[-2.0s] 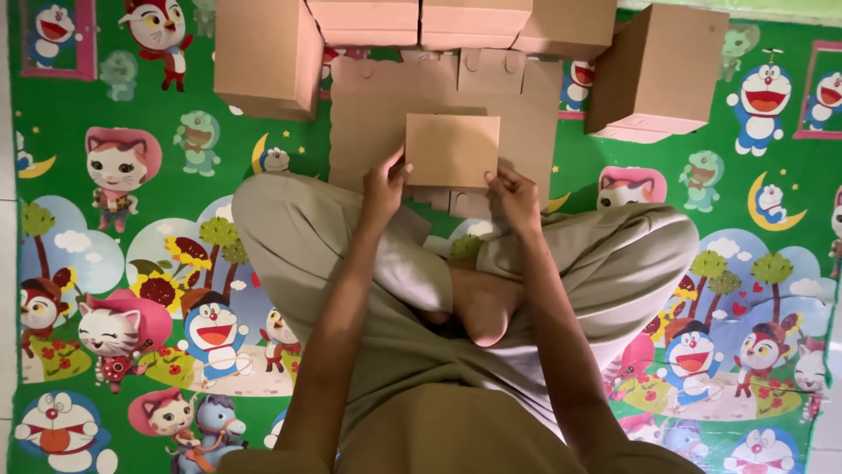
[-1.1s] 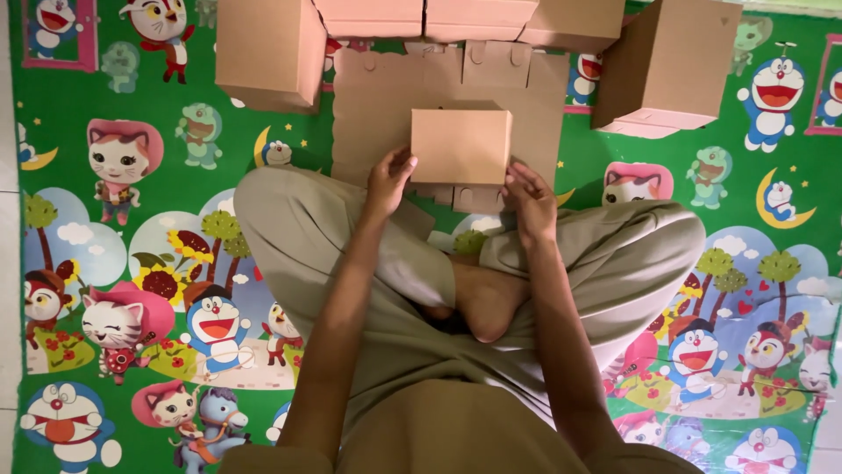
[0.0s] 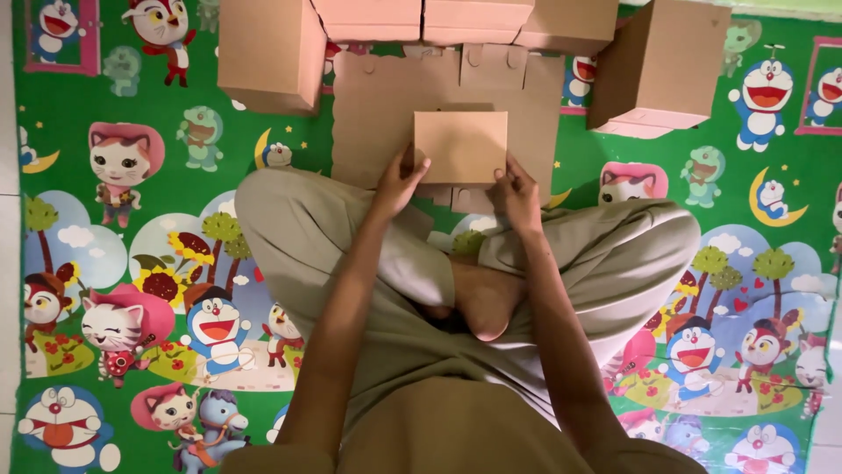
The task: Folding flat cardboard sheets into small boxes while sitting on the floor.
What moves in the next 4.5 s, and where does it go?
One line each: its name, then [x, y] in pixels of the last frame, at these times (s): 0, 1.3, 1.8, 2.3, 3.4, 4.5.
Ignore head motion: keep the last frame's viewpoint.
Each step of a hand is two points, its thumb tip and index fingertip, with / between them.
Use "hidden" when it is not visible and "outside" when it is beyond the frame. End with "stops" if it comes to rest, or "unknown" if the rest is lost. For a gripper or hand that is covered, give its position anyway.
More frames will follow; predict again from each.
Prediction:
small folded brown cardboard box: [460, 146] outside stops
left hand: [437, 155]/[414, 147] [271, 52]/[210, 22] [287, 60]/[225, 28] [366, 28]/outside [376, 14]/outside [458, 191]/[421, 120]
right hand: [500, 169]/[507, 149] [640, 4]/outside [678, 24]/outside [669, 80]/[718, 41] [561, 107]/[561, 79] [532, 153]/[547, 146]

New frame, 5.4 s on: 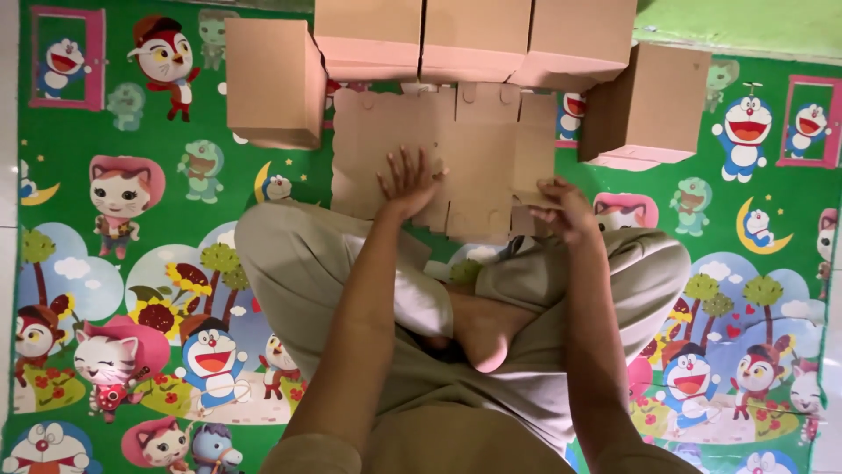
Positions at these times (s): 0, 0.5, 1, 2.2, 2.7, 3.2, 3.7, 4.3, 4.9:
flat die-cut cardboard sheet: [445, 159] [444, 159] [449, 158] [431, 163] [432, 163] [431, 158] [429, 166] [430, 160] [412, 156]
left hand: [443, 169]/[420, 144] [448, 174]/[421, 142] [448, 172]/[421, 142] [446, 227]/[422, 153] [435, 221]/[423, 147] [451, 220]/[423, 144] [444, 225]/[420, 151] [442, 154]/[431, 142] [420, 156]/[415, 146]
right hand: [545, 183]/[542, 176] [517, 149]/[534, 152] [524, 169]/[533, 159] [478, 224]/[483, 186] [482, 133]/[492, 105] [485, 195]/[491, 162] [486, 145]/[507, 135] [466, 177]/[482, 132] [406, 195]/[422, 139]

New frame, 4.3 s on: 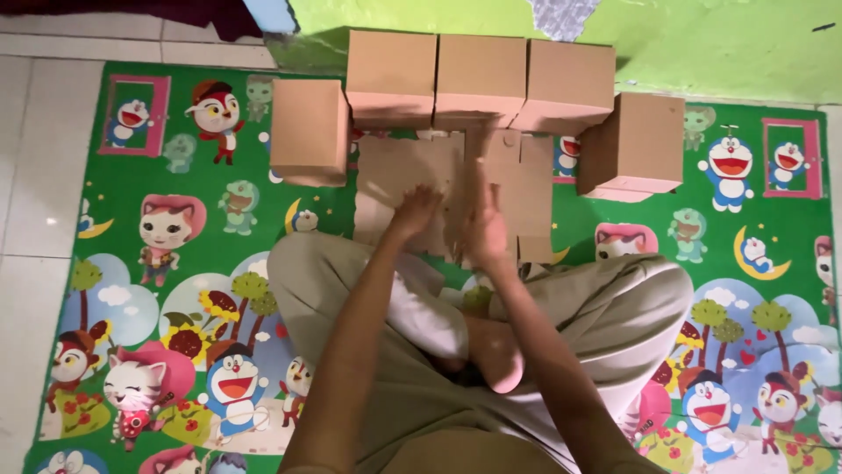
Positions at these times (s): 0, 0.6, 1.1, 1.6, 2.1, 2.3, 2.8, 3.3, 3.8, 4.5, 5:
flat die-cut cardboard sheet: [438, 196] [422, 193] [427, 204] [424, 206] [429, 204] [428, 205] [422, 206] [429, 201] [432, 194] [449, 194] [463, 209]
left hand: [449, 194]/[439, 184] [429, 195]/[425, 187] [425, 224]/[424, 178] [437, 232]/[427, 185] [424, 244]/[430, 182] [420, 243]/[430, 183] [421, 244]/[420, 187] [420, 244]/[422, 190] [417, 238]/[383, 189] [412, 215]/[394, 189] [393, 185]/[407, 156]
right hand: [471, 210]/[484, 170] [416, 228]/[431, 178] [446, 244]/[449, 210] [452, 175]/[451, 147] [461, 226]/[463, 203] [460, 227]/[462, 204] [444, 235]/[438, 206] [434, 200]/[420, 176] [428, 241]/[429, 221] [498, 225]/[532, 175] [506, 226]/[500, 207]

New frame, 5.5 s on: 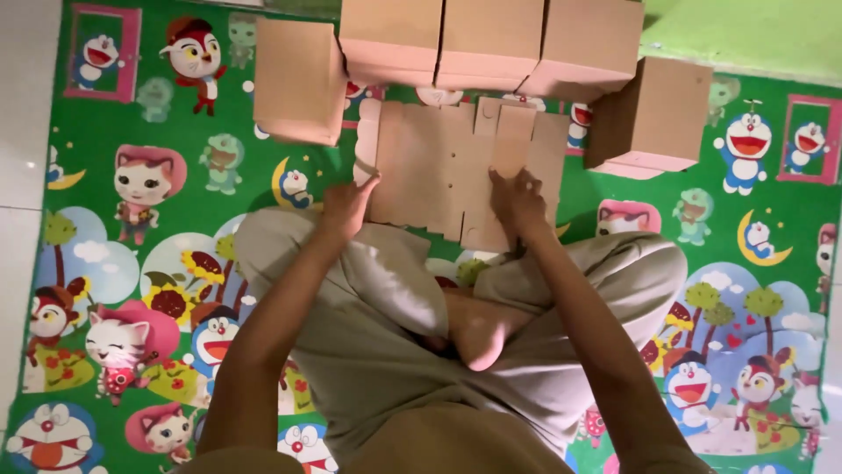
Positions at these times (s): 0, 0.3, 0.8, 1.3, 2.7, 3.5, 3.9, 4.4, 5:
flat die-cut cardboard sheet: [449, 169] [449, 171] [447, 171] [451, 170] [474, 184] [475, 170] [457, 162] [460, 165] [454, 172]
left hand: [363, 194]/[375, 182] [382, 182]/[374, 176] [388, 186]/[377, 177] [390, 189]/[378, 174] [465, 167]/[461, 140] [437, 257]/[425, 216] [483, 246]/[490, 218] [482, 242]/[496, 207] [481, 187]/[471, 160]
right hand: [499, 190]/[492, 175] [498, 189]/[491, 175] [498, 198]/[492, 176] [496, 223]/[492, 176] [496, 228]/[483, 184] [471, 217]/[464, 198] [524, 222]/[507, 210] [532, 242]/[537, 213] [551, 200]/[553, 195]

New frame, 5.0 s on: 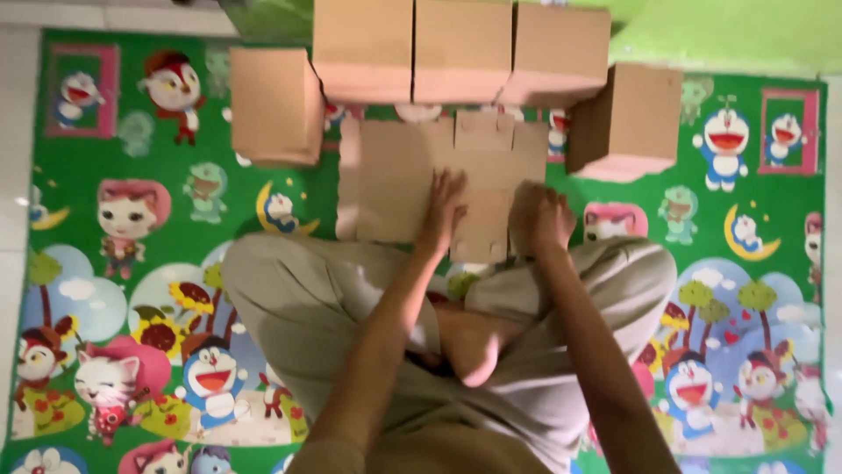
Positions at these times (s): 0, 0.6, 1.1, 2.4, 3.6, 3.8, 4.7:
left hand: [469, 195]/[457, 169] [468, 204]/[464, 173] [462, 199]/[457, 168] [418, 249]/[450, 201] [423, 224]/[436, 196] [417, 213]/[425, 184] [384, 233]/[408, 210]
right hand: [542, 202]/[543, 197] [492, 225]/[502, 192] [461, 226]/[485, 202] [471, 234]/[463, 209] [463, 211]/[462, 183] [463, 243]/[461, 214] [415, 239]/[417, 211]

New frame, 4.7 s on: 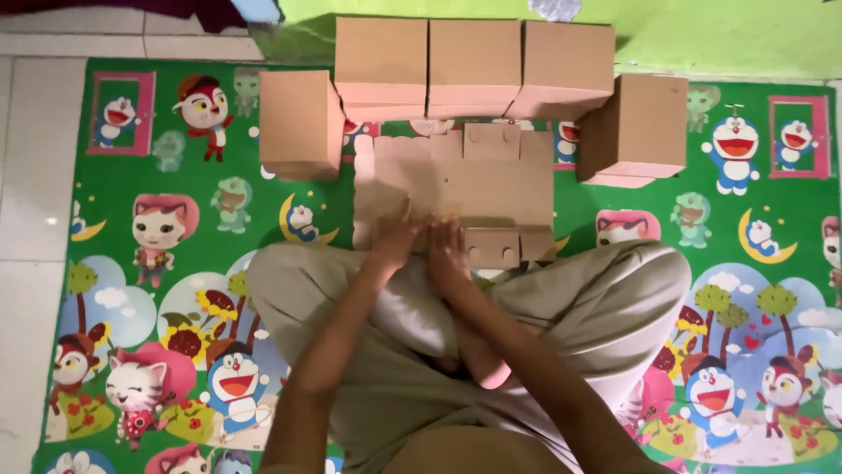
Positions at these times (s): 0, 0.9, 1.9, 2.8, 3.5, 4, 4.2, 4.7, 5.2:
left hand: [401, 242]/[424, 220] [403, 224]/[419, 192] [375, 221]/[393, 203] [390, 229]/[402, 206] [410, 222]/[414, 202] [493, 177]/[516, 132] [500, 144]/[500, 133] [495, 211]/[485, 196] [480, 214]/[480, 198]
right hand: [431, 248]/[433, 221] [441, 258]/[418, 225] [408, 244]/[382, 221] [398, 260]/[373, 237] [507, 249]/[509, 231] [539, 210]/[537, 144] [551, 198]/[556, 191] [519, 211]/[534, 175] [521, 214]/[546, 178]

